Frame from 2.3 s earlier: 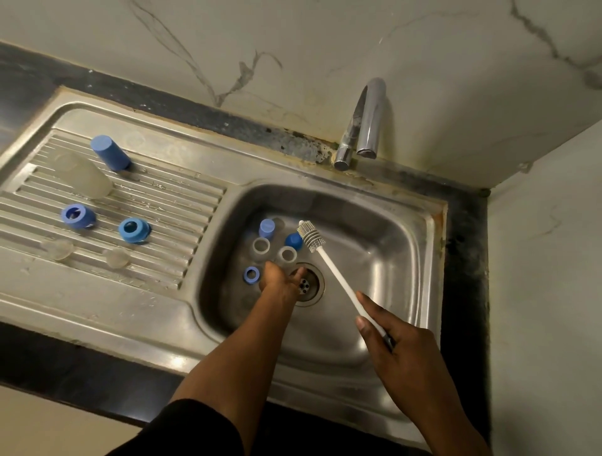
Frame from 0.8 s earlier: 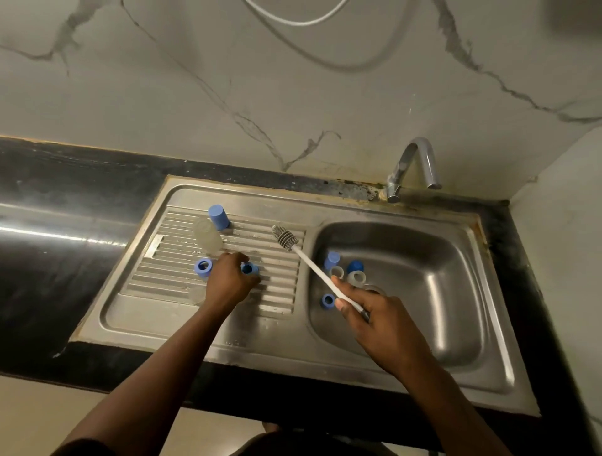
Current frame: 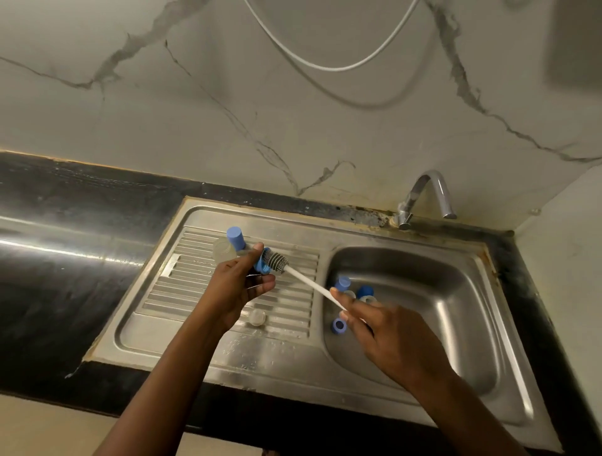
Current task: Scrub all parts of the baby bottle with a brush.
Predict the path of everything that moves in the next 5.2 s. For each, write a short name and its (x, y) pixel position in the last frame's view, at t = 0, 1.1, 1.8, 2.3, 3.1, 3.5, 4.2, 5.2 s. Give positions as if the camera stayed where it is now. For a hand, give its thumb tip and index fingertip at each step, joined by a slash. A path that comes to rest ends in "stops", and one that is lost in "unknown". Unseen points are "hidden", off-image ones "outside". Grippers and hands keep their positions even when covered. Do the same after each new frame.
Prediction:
white bottle brush with grey head: (318, 288) (311, 299) (316, 291) (312, 296) (322, 275) (320, 269) (323, 271) (316, 278)
bright turquoise-blue bottle collar ring: (262, 260) (264, 255) (263, 254) (265, 249) (263, 237) (278, 239) (283, 240) (266, 239)
left hand: (258, 247)/(269, 260) (256, 238)/(266, 254) (257, 233)/(266, 251) (259, 229)/(267, 248) (268, 242)/(264, 229) (282, 244)/(274, 230) (284, 243)/(278, 230) (265, 242)/(262, 228)
right hand: (345, 314)/(332, 286) (336, 326)/(321, 300) (337, 314)/(325, 290) (335, 319)/(322, 295) (344, 300)/(335, 276) (335, 289)/(330, 267) (341, 296)/(334, 274) (331, 301)/(325, 277)

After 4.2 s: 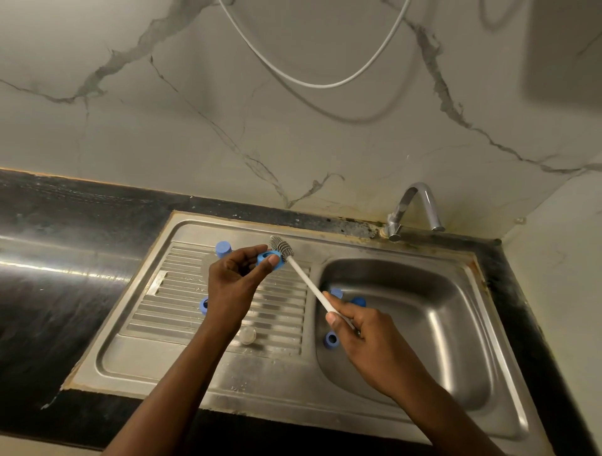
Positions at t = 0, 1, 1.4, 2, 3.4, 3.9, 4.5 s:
white bottle brush with grey head: (313, 289) (306, 296) (306, 287) (304, 297) (289, 299) (294, 290) (301, 293)
bright turquoise-blue bottle collar ring: (271, 259) (255, 257) (267, 258) (256, 258) (247, 263) (257, 261) (247, 250)
left hand: (273, 260)/(267, 247) (253, 259)/(250, 244) (256, 260)/(259, 246) (247, 251)/(250, 243) (235, 249)/(245, 253) (248, 251)/(253, 251) (253, 258)/(249, 242)
right hand: (331, 315)/(325, 291) (322, 320)/(315, 295) (323, 313)/(317, 286) (323, 322)/(314, 293) (304, 325)/(300, 290) (308, 313)/(305, 285) (318, 318)/(311, 292)

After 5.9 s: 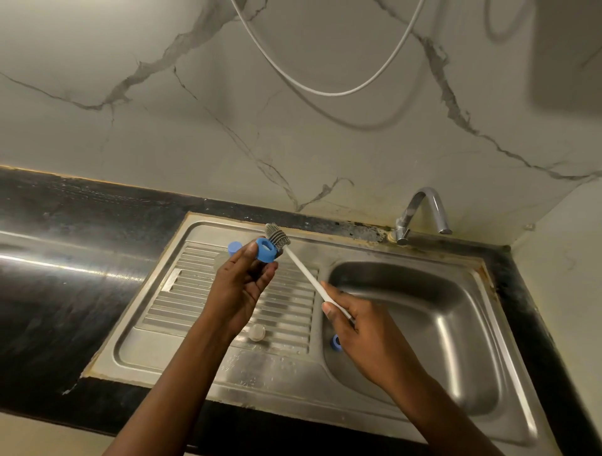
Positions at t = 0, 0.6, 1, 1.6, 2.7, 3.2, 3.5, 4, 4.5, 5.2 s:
white bottle brush with grey head: (312, 280) (311, 294) (309, 292) (305, 296) (340, 305) (413, 310) (439, 318) (436, 327) (428, 325) (398, 310)
bright turquoise-blue bottle collar ring: (265, 249) (265, 255) (267, 255) hidden (276, 259) (332, 298) (354, 328) (353, 348) (350, 352) (338, 345)
left hand: (254, 248)/(264, 243) (251, 254)/(264, 252) (256, 253)/(262, 252) (256, 249)/(249, 249) (275, 253)/(279, 251) (355, 296)/(352, 288) (385, 325)/(378, 323) (373, 348)/(369, 344) (365, 345)/(362, 341) (355, 335)/(346, 334)
right hand: (327, 305)/(322, 278) (325, 318)/(318, 295) (318, 309)/(315, 286) (314, 317)/(312, 287) (354, 327)/(345, 303) (428, 330)/(416, 306) (454, 338)/(440, 315) (450, 344)/(439, 321) (443, 341)/(431, 321) (413, 325)/(400, 307)

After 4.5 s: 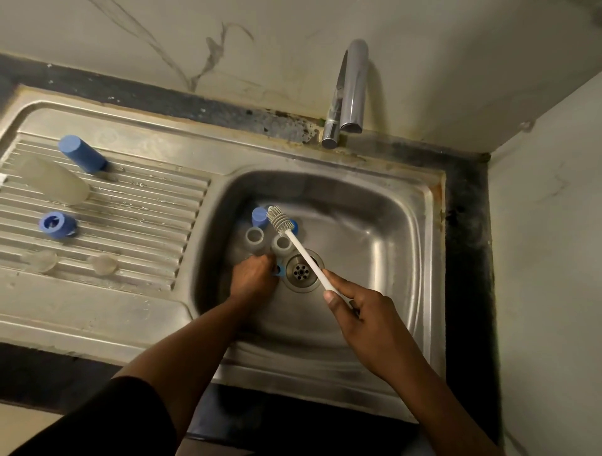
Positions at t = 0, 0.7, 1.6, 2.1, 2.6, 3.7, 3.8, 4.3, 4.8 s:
white bottle brush with grey head: (316, 270) (259, 255) (133, 258) (110, 276) (130, 253) (116, 249) (112, 253) (110, 264) (119, 244)
bright turquoise-blue bottle collar ring: (278, 271) (263, 262) stops
clear silicone bottle nipple: (104, 263) (104, 263) (101, 260) (69, 193) (47, 204) (63, 180) (56, 178) (56, 174) (61, 172)
left hand: (275, 272)/(274, 267) (221, 276)/(213, 273) (93, 252)/(93, 258) (28, 184)/(56, 189) (29, 178)/(62, 186) (25, 159)/(68, 169) (14, 153)/(62, 160) stops
right hand: (330, 291)/(323, 264) (273, 278)/(266, 248) (147, 283)/(142, 246) (130, 302)/(115, 264) (207, 308)/(144, 254) (146, 272)/(130, 227) (134, 279)/(124, 241) (119, 290)/(113, 262) (150, 273)/(133, 223)

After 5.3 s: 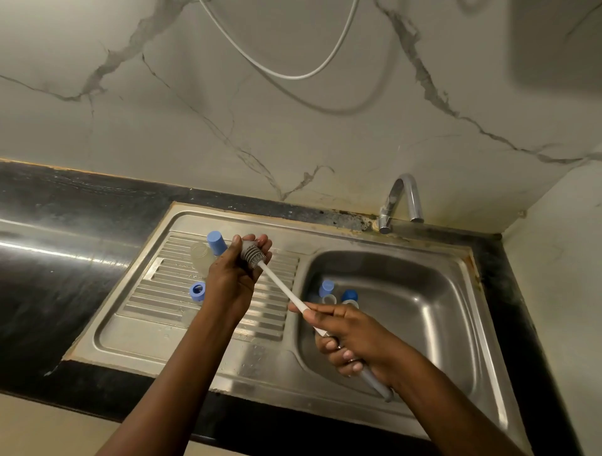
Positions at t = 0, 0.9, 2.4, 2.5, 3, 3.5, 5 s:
white bottle brush with grey head: (301, 307) (306, 280) (302, 280) (299, 285) (303, 287) (299, 280) (306, 283)
clear silicone bottle nipple: (246, 248) (245, 251) (255, 250) (250, 250) (260, 256) (258, 253) (260, 251)
left hand: (240, 241)/(255, 241) (242, 243)/(247, 238) (246, 246)/(254, 246) (242, 245)/(249, 244) (255, 254)/(256, 251) (251, 253)/(253, 247) (260, 249)/(255, 243)
right hand: (306, 313)/(290, 306) (321, 303)/(315, 278) (313, 297)/(307, 276) (311, 304)/(306, 279) (315, 304)/(309, 283) (310, 296)/(301, 280) (320, 301)/(312, 283)

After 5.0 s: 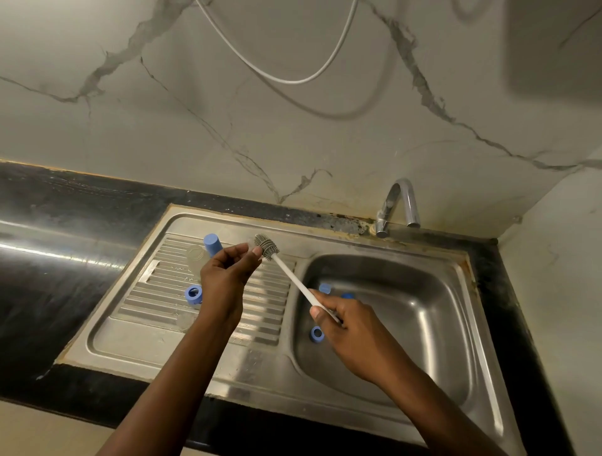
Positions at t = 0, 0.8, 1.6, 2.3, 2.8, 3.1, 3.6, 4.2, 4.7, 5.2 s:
white bottle brush with grey head: (302, 288) (300, 287) (303, 292) (309, 289) (328, 301) (366, 312) (394, 322) (393, 332) (385, 323) (334, 300)
clear silicone bottle nipple: (257, 255) (259, 262) (260, 265) (271, 275) (280, 270) (299, 277) (347, 338) (345, 352) hidden hidden
left hand: (256, 253)/(251, 247) (251, 265)/(254, 257) (259, 265)/(259, 261) (271, 269)/(272, 266) (279, 268)/(279, 266) (300, 277)/(299, 273) (349, 338)/(348, 334) (344, 357)/(346, 352) (341, 346)/(345, 333) (289, 312)/(285, 306)
right hand: (316, 306)/(309, 287) (312, 302)/(304, 286) (316, 308)/(308, 294) (318, 301)/(311, 286) (345, 316)/(334, 301) (377, 324)/(365, 308) (408, 339)/(395, 320) (404, 344)/(393, 328) (397, 337)/(385, 322) (344, 313)/(334, 298)

